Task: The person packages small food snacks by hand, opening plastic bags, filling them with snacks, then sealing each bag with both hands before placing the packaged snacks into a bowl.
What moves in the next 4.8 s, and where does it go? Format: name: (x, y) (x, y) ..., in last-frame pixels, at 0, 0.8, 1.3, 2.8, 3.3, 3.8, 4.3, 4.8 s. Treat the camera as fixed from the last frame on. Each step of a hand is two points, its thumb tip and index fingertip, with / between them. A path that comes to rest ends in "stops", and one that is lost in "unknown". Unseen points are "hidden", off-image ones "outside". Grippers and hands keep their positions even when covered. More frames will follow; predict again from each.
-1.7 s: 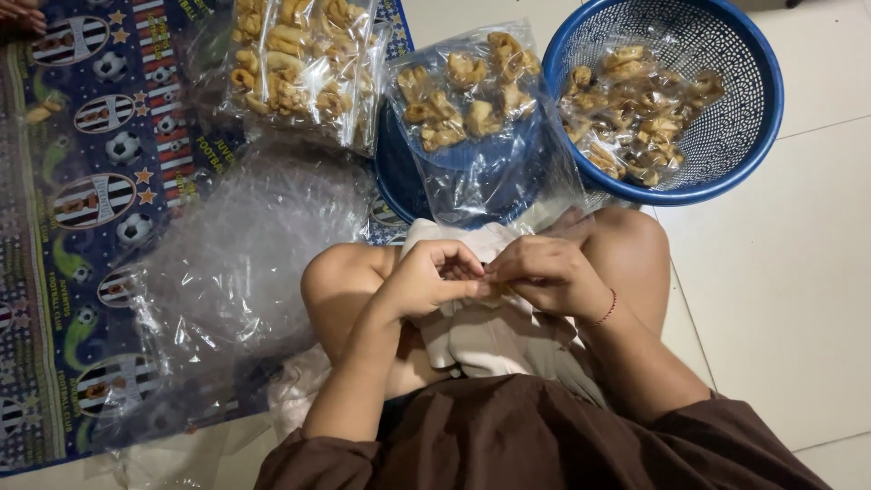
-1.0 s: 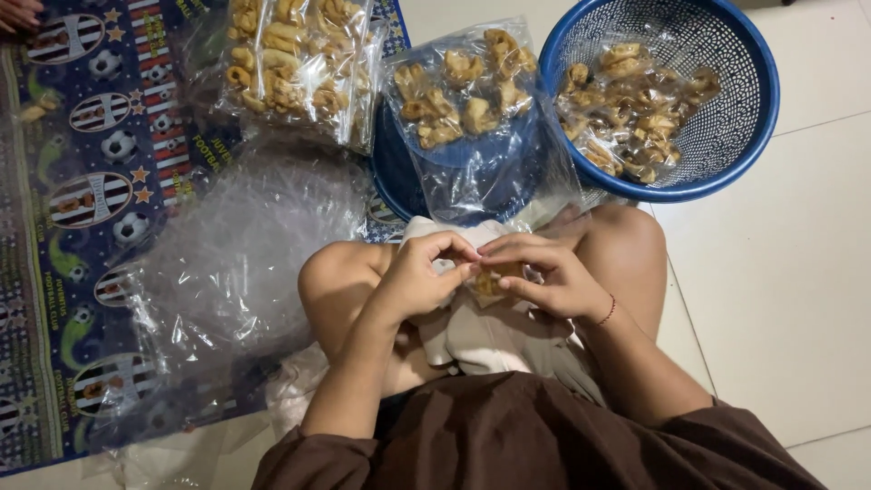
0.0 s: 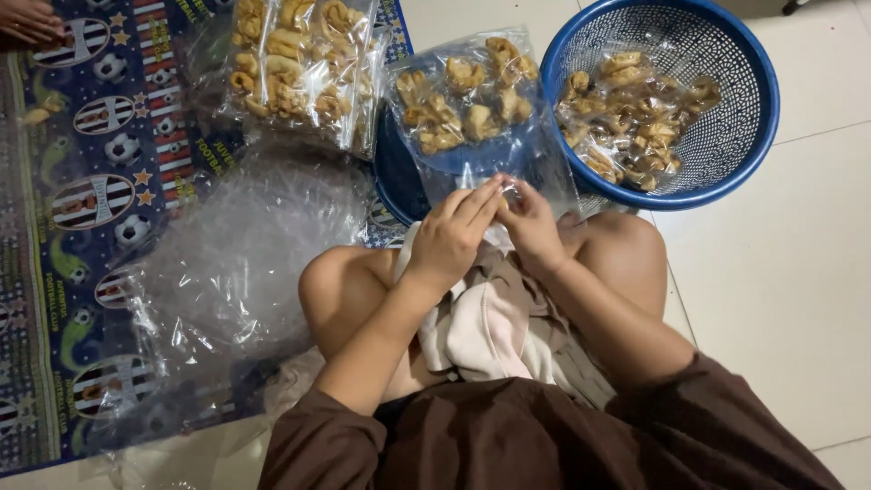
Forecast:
large clear bag of snack packets: (472, 133) (460, 121) (455, 117) (477, 121) (473, 121) (468, 131) stops
small packet with yellow snack strip: (477, 191) (413, 105) (402, 106) hidden hidden (409, 94) stops
small packet with curled snack: hidden hidden hidden hidden (639, 85) (640, 103) (632, 97) (515, 229)
left hand: (493, 212)/(501, 190) (491, 214)/(512, 192) (496, 219)/(516, 198) (447, 126)/(436, 89) (448, 131)/(433, 94) (449, 142)/(440, 110) (478, 214)/(468, 183) (492, 255)/(482, 235)
right hand: (491, 197)/(497, 175) (428, 114)/(430, 66) (420, 118)/(417, 83) (643, 83)/(636, 73) (640, 91)/(648, 74) (654, 110)/(668, 92) (658, 96)/(655, 100) (553, 197)/(533, 192)

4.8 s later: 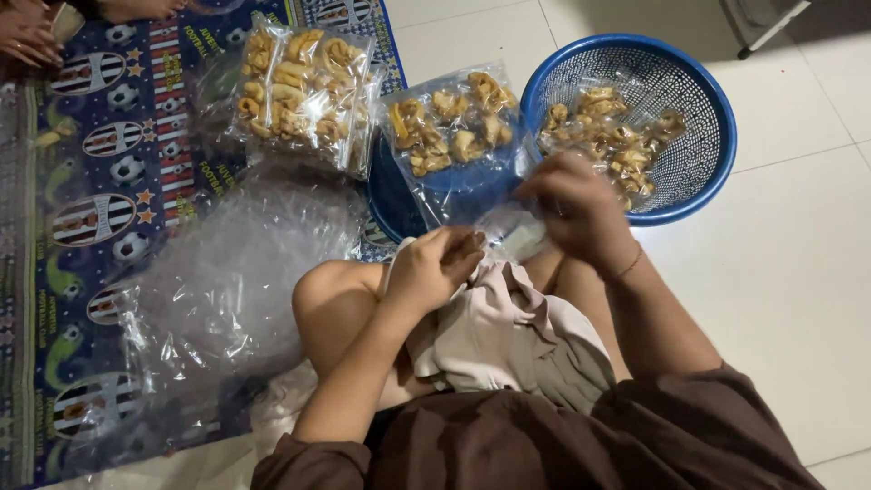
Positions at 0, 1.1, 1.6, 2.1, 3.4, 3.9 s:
small packet with curled snack: (501, 234) (473, 302) (476, 293) (474, 298) (466, 295) (471, 302)
left hand: (480, 260)/(470, 242) (470, 265)/(477, 259) (474, 281)/(469, 276) (476, 284)/(475, 281) (456, 280)/(456, 275) (461, 283)/(462, 284)
right hand: (535, 204)/(516, 198) (485, 264)/(480, 255) (492, 288)/(485, 280) (476, 289)/(473, 276) (475, 288)/(475, 268) (489, 279)/(482, 281)

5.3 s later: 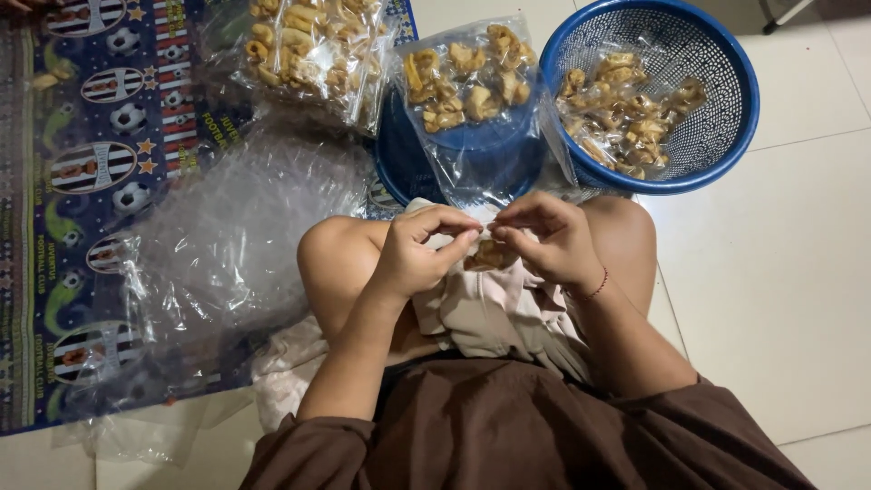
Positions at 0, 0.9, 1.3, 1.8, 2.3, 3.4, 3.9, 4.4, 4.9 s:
right hand: (499, 231)/(501, 214) (498, 233)/(496, 215) (498, 231)/(492, 225) (489, 237)/(489, 218) (504, 234)/(490, 233) (489, 241)/(487, 218) (490, 224)/(488, 226) stops

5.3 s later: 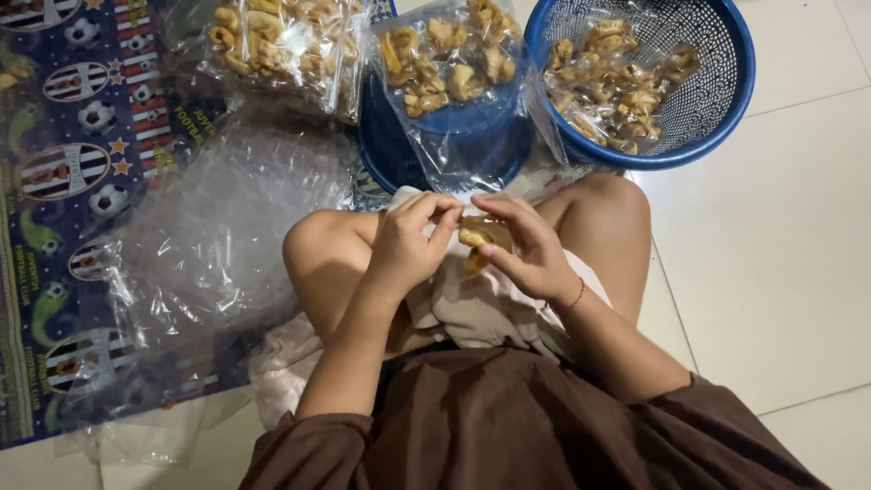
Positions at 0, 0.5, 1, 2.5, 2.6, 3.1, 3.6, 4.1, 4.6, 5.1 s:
small packet with curled snack: (480, 240) (525, 196) (476, 134) (465, 38) (464, 33) hidden hidden hidden hidden hidden
small packet with brown snack: hidden hidden hidden hidden hidden hidden hidden (574, 132) (603, 83) (470, 213)
left hand: (457, 208)/(461, 210) (496, 202)/(498, 181) (485, 163)/(499, 145) (470, 166)/(497, 146) (472, 164)/(496, 144) (479, 170)/(458, 124) (449, 31)/outside (460, 57)/(452, 22) (469, 90)/(454, 32) (476, 214)/(452, 157)
right hand: (474, 248)/(474, 205) (518, 201)/(542, 164) (466, 146)/(492, 100) (446, 43)/(479, 19) (447, 51)/(480, 33) (465, 181)/(447, 137) (596, 87)/(594, 86) (574, 134)/(585, 131) (626, 79)/(634, 72) (493, 195)/(493, 182)

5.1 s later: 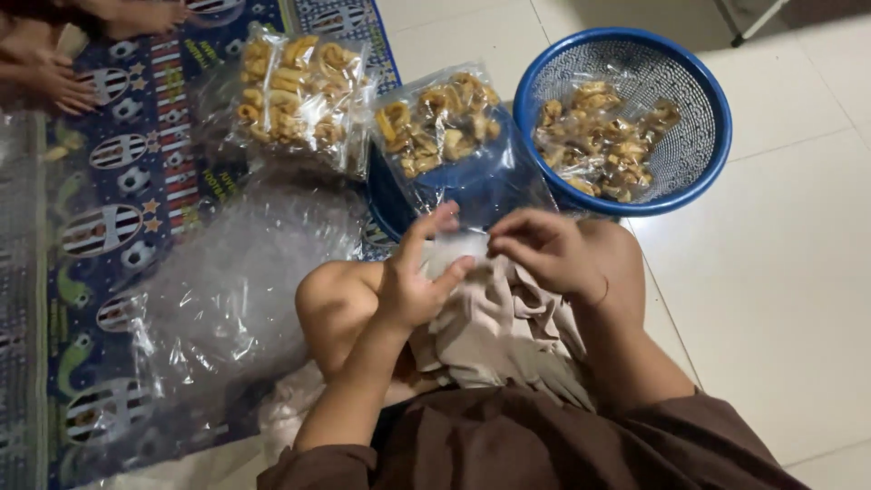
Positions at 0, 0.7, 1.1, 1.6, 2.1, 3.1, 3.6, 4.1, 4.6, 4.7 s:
small packet with brown snack: (470, 259) (475, 331) (478, 337) (464, 333) (466, 333) (476, 295) (472, 295) (473, 300) (471, 320) (468, 315)
left hand: (474, 259)/(450, 210) (465, 301)/(458, 292) (466, 316)/(467, 305) (454, 319)/(456, 311) (456, 315)/(464, 316) (460, 286)/(466, 287) (457, 287)/(463, 282) (468, 298)/(466, 292) (458, 288)/(465, 287) (459, 290)/(465, 288)
right hand: (489, 242)/(489, 230) (476, 302)/(472, 290) (481, 305)/(478, 289) (472, 310)/(468, 302) (483, 308)/(478, 304) (492, 275)/(488, 272) (485, 277)/(483, 266) (484, 282)/(481, 276) (474, 286)/(472, 276) (473, 288)/(471, 276)

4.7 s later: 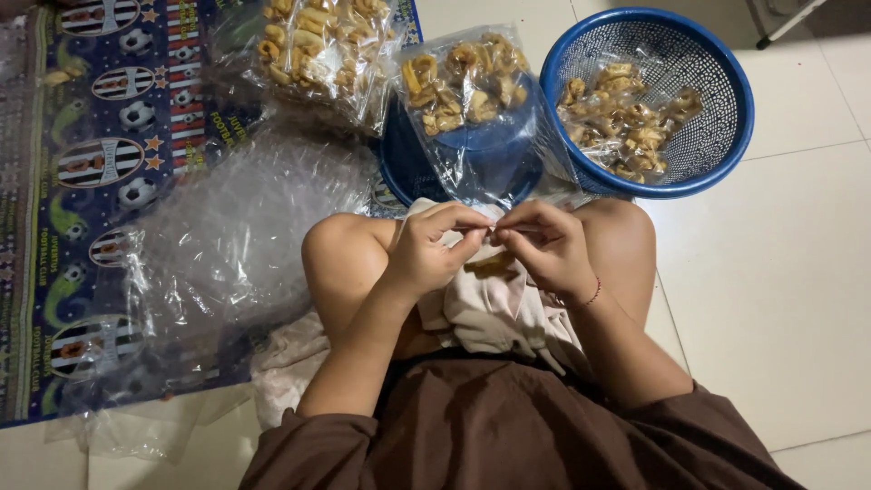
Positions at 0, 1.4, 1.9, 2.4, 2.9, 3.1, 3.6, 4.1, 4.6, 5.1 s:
left hand: (485, 227)/(493, 224) (480, 231)/(485, 228) (484, 238)/(485, 229) (487, 231)/(490, 233) (487, 234)/(495, 228) (488, 232)/(492, 230) (492, 232)/(490, 235) (483, 246)/(485, 241) (483, 242)/(480, 245) (479, 251)/(480, 246)
right hand: (496, 232)/(495, 219) (492, 241)/(488, 232) (500, 239)/(492, 233) (493, 233)/(494, 220) (505, 237)/(496, 234) (503, 235)/(497, 223) (504, 238)/(496, 232) (491, 246)/(491, 236) (493, 246)/(487, 236) (499, 245)/(487, 249)

